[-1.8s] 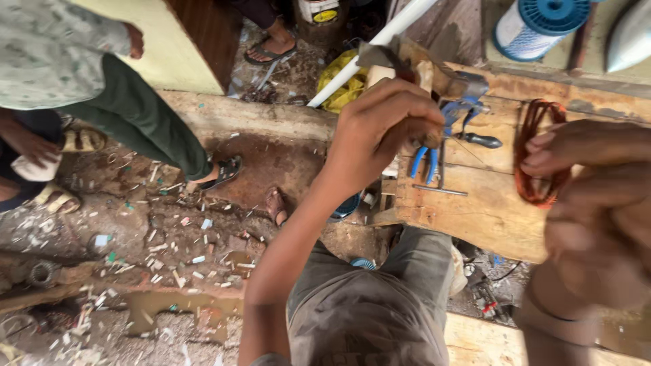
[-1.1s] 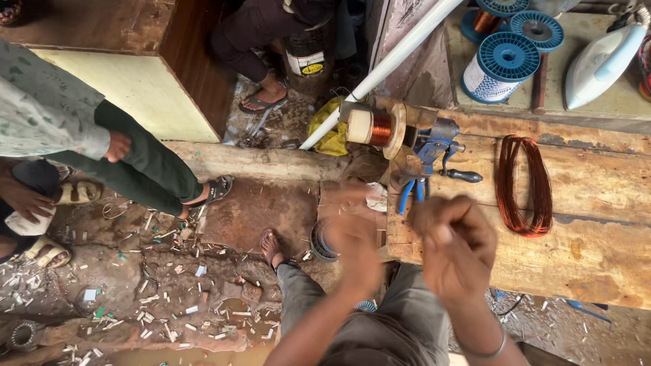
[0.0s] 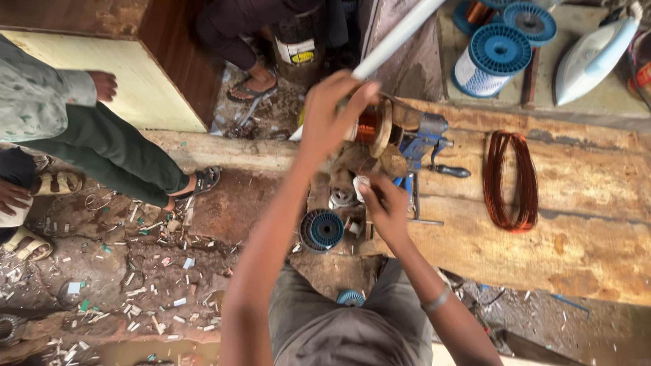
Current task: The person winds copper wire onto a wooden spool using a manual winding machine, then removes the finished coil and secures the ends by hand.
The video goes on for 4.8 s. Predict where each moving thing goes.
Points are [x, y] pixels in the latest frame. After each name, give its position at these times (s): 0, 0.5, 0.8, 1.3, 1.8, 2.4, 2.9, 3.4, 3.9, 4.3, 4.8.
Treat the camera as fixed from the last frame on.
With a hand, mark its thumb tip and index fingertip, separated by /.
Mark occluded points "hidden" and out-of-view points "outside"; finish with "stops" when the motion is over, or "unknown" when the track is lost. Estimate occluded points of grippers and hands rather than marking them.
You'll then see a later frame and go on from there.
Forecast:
copper wire coil: [367, 126] [367, 106] [364, 105] [346, 120] [346, 117] [315, 141] [354, 263] [356, 243] [372, 256] [373, 237] [363, 271]
wooden winding spool frame: [382, 128] [387, 104] [397, 83] [390, 84] [377, 101] stops
left hand: [369, 93]/[368, 98] [347, 55]/[365, 88] [395, 53]/[388, 75] [394, 43]/[365, 57] [376, 33]/[362, 60] [293, 46]/[295, 85] [337, 243]/[341, 255] [353, 236]/[354, 234] [360, 240]/[359, 235] [363, 226]/[370, 218] [361, 231]/[367, 221]
right hand: [360, 190]/[365, 186] [335, 176]/[365, 130] [343, 163]/[358, 132] [340, 165]/[330, 164] [339, 167]/[329, 162] [322, 172]/[318, 168] [354, 263]/[353, 272] [355, 235]/[361, 227] [367, 229]/[371, 230] [390, 205]/[388, 215] [379, 227]/[383, 224]

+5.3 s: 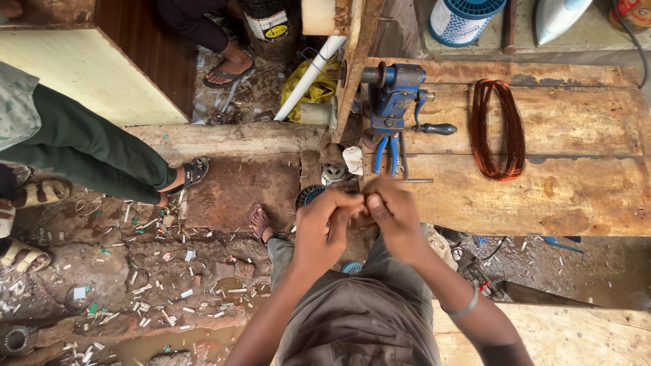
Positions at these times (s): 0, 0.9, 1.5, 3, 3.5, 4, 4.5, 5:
copper wire coil: [362, 208] [356, 213] [510, 130] stops
wooden winding spool frame: [351, 61] [351, 61] [351, 61] [348, 63] [346, 79] [349, 80] [353, 82] [357, 94]
blue winding machine crank handle: [437, 128] [437, 128] [437, 128] [433, 114] [463, 93] [451, 52] [435, 71] [426, 115]
copper wire coil: hidden hidden hidden hidden [333, 103] [337, 100] [340, 98] [341, 89]
left hand: [350, 206]/[354, 200] [267, 178]/[276, 165] [295, 198]/[290, 182] [328, 232]/[334, 246] [328, 235]/[332, 250] [331, 237]/[335, 252] stops
right hand: [367, 197]/[365, 206] [453, 233]/[439, 237] [498, 181]/[501, 177] [430, 114]/[436, 138] [475, 54]/[475, 72] [450, 62]/[465, 41] [437, 75]/[440, 60] [426, 122]/[429, 115]

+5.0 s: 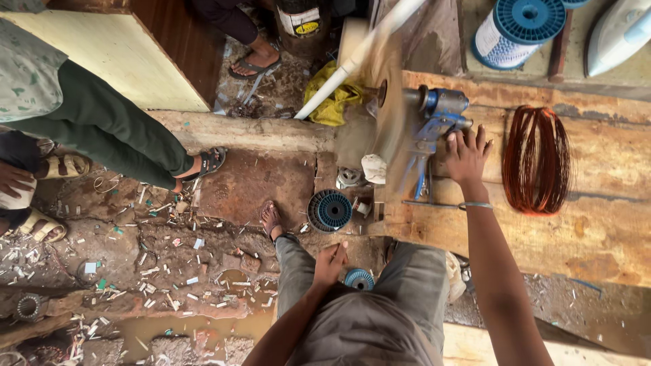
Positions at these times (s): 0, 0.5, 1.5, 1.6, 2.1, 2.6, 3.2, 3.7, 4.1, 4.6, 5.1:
wooden winding spool frame: [387, 107] [384, 96] [389, 83] [388, 101] [386, 107] [397, 104] [383, 96] [389, 107] [382, 111] [386, 100] [391, 111]
blue winding machine crank handle: [455, 134] [471, 171] [491, 77] [483, 77] [453, 132] [464, 174] [510, 111] [481, 75] [460, 120] [454, 168] [496, 138]
copper wire coil: [368, 97] [366, 91] [383, 84] [376, 101] [374, 97] [375, 97] [356, 96] [373, 113] [365, 114] [375, 98] [372, 112]
left hand: [345, 244]/[344, 261] [342, 241]/[342, 257] [335, 239]/[335, 258] stops
right hand: [451, 140]/[455, 132] [464, 174]/[473, 171] [484, 77]/[500, 47] [485, 90]/[487, 58] [434, 147]/[452, 123] [464, 180]/[468, 171] [512, 102]/[499, 102] [463, 93]/[474, 69] [439, 138]/[449, 117] [434, 171]/[456, 171] [503, 122]/[507, 134]

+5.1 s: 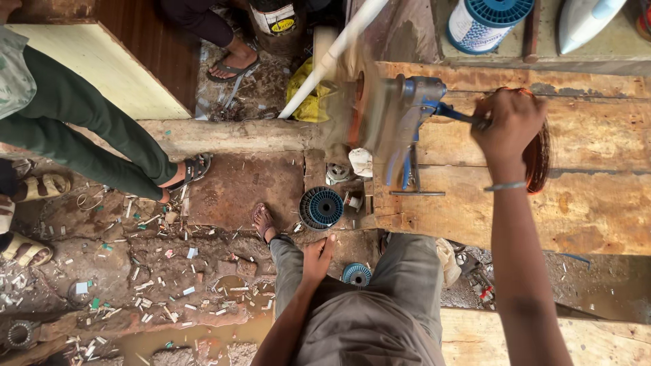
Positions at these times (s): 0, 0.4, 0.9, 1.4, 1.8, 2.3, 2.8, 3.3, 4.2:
wooden winding spool frame: [374, 104] [367, 95] [371, 92] [363, 94] [372, 98] [369, 100] [369, 109] [366, 86] [370, 90]
blue winding machine crank handle: [480, 123] [483, 65] [449, 88] [436, 140] [466, 153] [491, 78] [451, 80] [436, 136] [494, 80]
copper wire coil: [357, 107] [344, 90] [349, 85] [342, 95] [354, 110] [349, 105] [347, 110] [343, 88] [345, 83]
right hand: [485, 106]/[490, 118] [471, 59]/[487, 47] [439, 108]/[445, 71] [415, 153]/[437, 144] [464, 147]/[469, 145] [481, 66]/[488, 58] [443, 99]/[444, 66] [415, 155]/[436, 139] [488, 64]/[491, 65]

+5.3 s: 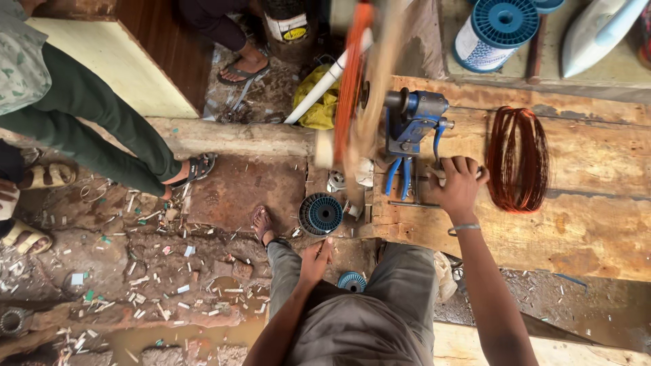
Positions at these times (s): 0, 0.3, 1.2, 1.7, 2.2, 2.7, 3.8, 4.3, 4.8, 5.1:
wooden winding spool frame: [372, 96] [372, 99] [374, 109] [379, 95] [375, 92] [376, 88] [375, 93] [378, 91] [376, 94] [374, 102]
blue winding machine crank handle: [441, 165] [465, 166] [460, 83] [439, 139] [470, 163] [490, 82] [446, 170] [490, 128] [475, 75] [453, 104]
copper wire coil: [350, 83] [349, 94] [349, 106] [353, 88] [364, 80] [359, 85] [355, 88] [354, 86] [358, 89] [352, 94]
right hand: [432, 173]/[442, 164] [465, 151]/[466, 151] [465, 95]/[468, 66] [420, 151]/[438, 148] [474, 154]/[479, 159] [481, 71]/[493, 65] [430, 172]/[449, 166] [492, 104]/[495, 113] [457, 95]/[489, 70] [443, 130]/[459, 91]

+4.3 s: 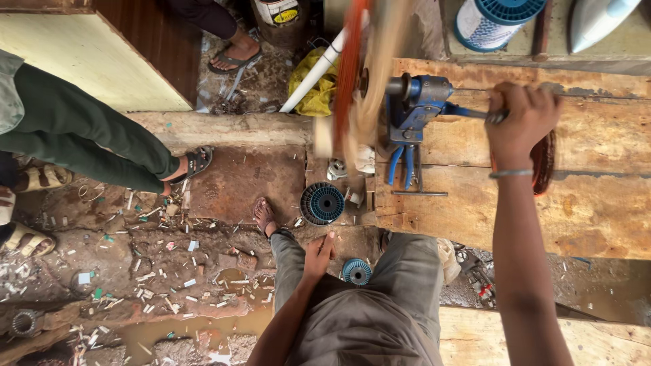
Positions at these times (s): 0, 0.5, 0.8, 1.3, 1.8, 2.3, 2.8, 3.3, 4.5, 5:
wooden winding spool frame: [374, 81] [373, 84] [371, 92] [371, 87] [370, 93] [376, 96] [375, 91] [373, 101] stops
blue winding machine crank handle: [493, 117] [476, 59] [453, 90] [445, 154] [489, 132] [484, 59] [450, 115] [454, 162] [453, 97] [444, 147]
copper wire coil: [349, 76] [353, 79] [347, 84] [364, 75] [349, 83] [350, 87] [359, 84] [361, 106] [362, 100] [350, 99]
left hand: [331, 234]/[332, 254] [331, 234]/[331, 253] [331, 233]/[332, 253] [332, 236]/[332, 254] [333, 235]/[334, 255] [331, 235]/[334, 255] [333, 235]/[335, 254] [332, 236]/[334, 256] [333, 209]/[343, 235] [337, 185]/[336, 210]
right hand: [495, 92]/[498, 100] [457, 82]/[491, 54] [443, 118]/[459, 77] [429, 163]/[453, 153] [490, 117]/[492, 120] [466, 46]/[507, 8] [432, 133]/[441, 113] [439, 167]/[456, 161] [435, 123]/[448, 81] [425, 163]/[447, 142]

